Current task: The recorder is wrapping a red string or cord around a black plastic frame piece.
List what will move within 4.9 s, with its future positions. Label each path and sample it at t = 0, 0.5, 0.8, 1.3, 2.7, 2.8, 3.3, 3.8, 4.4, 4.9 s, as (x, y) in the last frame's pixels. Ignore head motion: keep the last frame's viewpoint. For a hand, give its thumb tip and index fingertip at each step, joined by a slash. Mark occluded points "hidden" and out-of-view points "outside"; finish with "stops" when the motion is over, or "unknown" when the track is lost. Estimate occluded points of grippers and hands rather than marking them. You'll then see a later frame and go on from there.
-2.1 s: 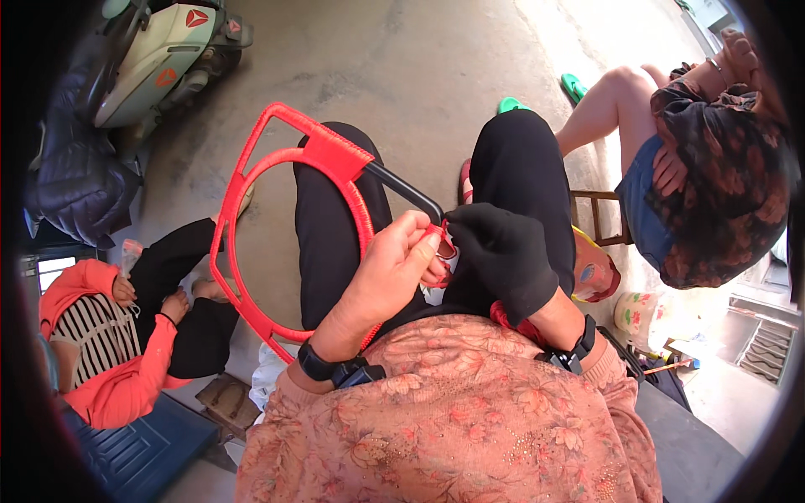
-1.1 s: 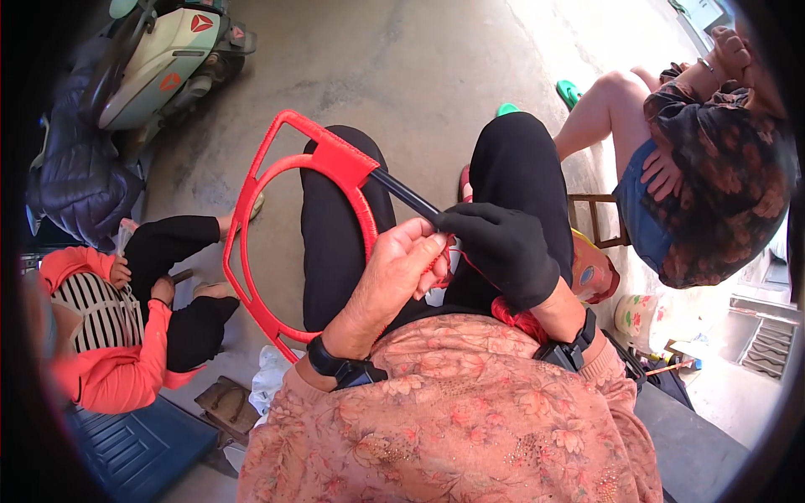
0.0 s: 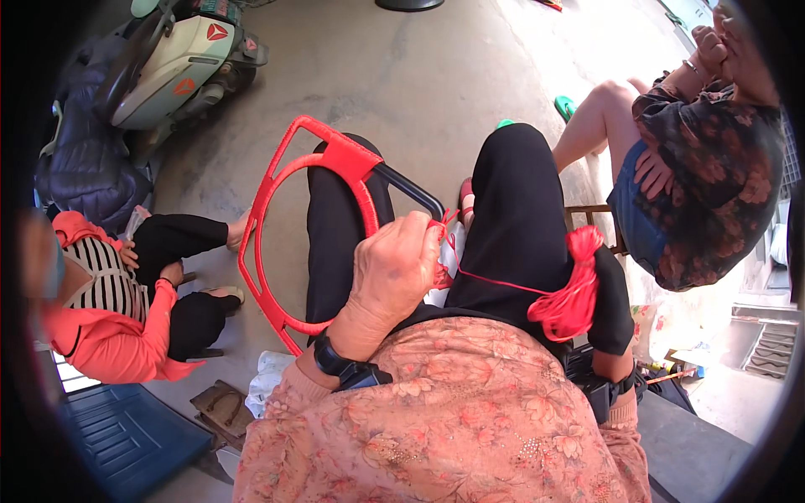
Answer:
black frame wrapped in red cord: (333, 239) (328, 241) (320, 240) (316, 239) (337, 240) (335, 240) (331, 239) (333, 239) (330, 235) (315, 239)
bundle of red cord: (574, 289) (439, 280) (410, 231) (450, 200) (531, 261) (482, 262) (501, 251) (510, 257) (532, 214) (398, 181)
left hand: (432, 229)/(427, 225) (400, 216)/(397, 199) (408, 222)/(392, 192) (416, 239)/(389, 208) (424, 213)/(433, 222) (424, 212)/(432, 222) (433, 221)/(442, 229) (453, 232)/(446, 242) (440, 242)/(434, 234) (392, 209)/(368, 186)
right hand: (588, 265)/(572, 249) (423, 273)/(418, 238) (413, 237)/(420, 171) (438, 218)/(434, 180) (518, 246)/(510, 213) (467, 246)/(454, 227) (509, 216)/(493, 219) (518, 219)/(511, 231) (520, 194)/(524, 175) (409, 320)/(375, 250)

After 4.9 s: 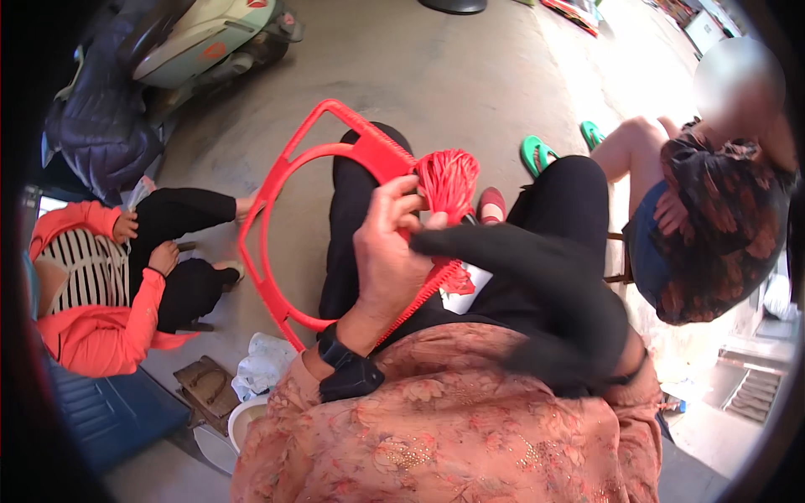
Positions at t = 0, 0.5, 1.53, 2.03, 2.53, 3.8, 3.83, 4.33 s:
bundle of red cord: (445, 186) (467, 190) (409, 194) (447, 215) (571, 184) (518, 258) (515, 264) (537, 275)
left hand: (434, 215)/(411, 185) (444, 221)/(431, 186) (426, 224)/(386, 176) (423, 225)/(392, 177) (446, 235)/(444, 230) (474, 243)/(477, 252) stops
right hand: (458, 341)/(437, 265) outside (514, 202)/(500, 181) (479, 232)/(474, 220) (602, 175)/(581, 158) (491, 254)/(494, 242) (492, 257)/(496, 244) (515, 264)/(513, 246)

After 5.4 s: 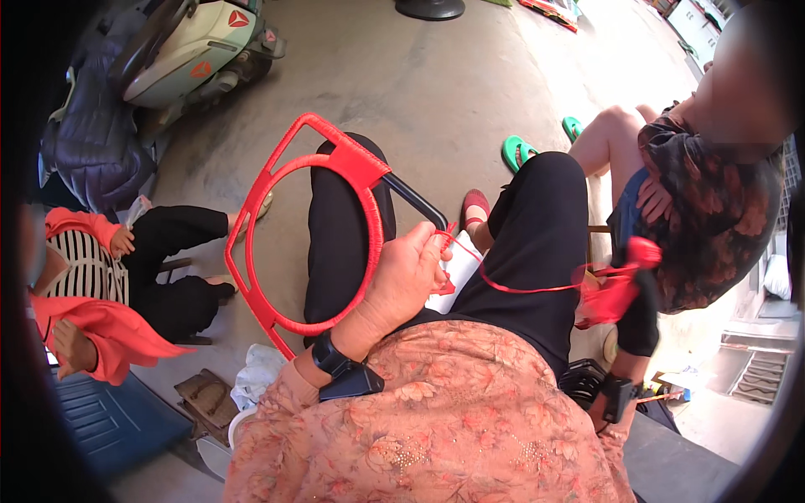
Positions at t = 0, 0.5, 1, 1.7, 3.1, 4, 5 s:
black frame wrapped in red cord: (330, 239) (331, 239) (325, 240) (326, 237) (310, 254) (317, 251) (314, 248)
bundle of red cord: (619, 283) (422, 236) (423, 238) (506, 179) (490, 242) (482, 257) (615, 309)
left hand: (441, 236)/(447, 248) (421, 230)/(405, 200) (414, 231)/(404, 205) (424, 239)/(408, 216) (448, 221)/(453, 239) (428, 237)/(433, 252) (424, 235)/(426, 244)
right hand: (640, 274)/(626, 254) (431, 249)/(434, 190) (428, 260)/(417, 224) (493, 187)/(494, 173) (472, 241)/(472, 230) (463, 237)/(466, 245) (615, 297)/(606, 284)

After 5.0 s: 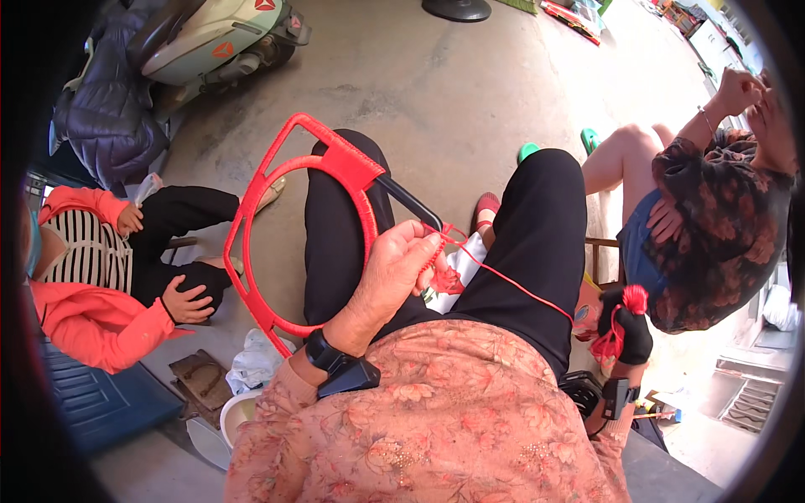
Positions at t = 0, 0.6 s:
bundle of red cord: (619, 322) (533, 279)
right hand: (620, 310)/(611, 297) (552, 249)/(519, 239)

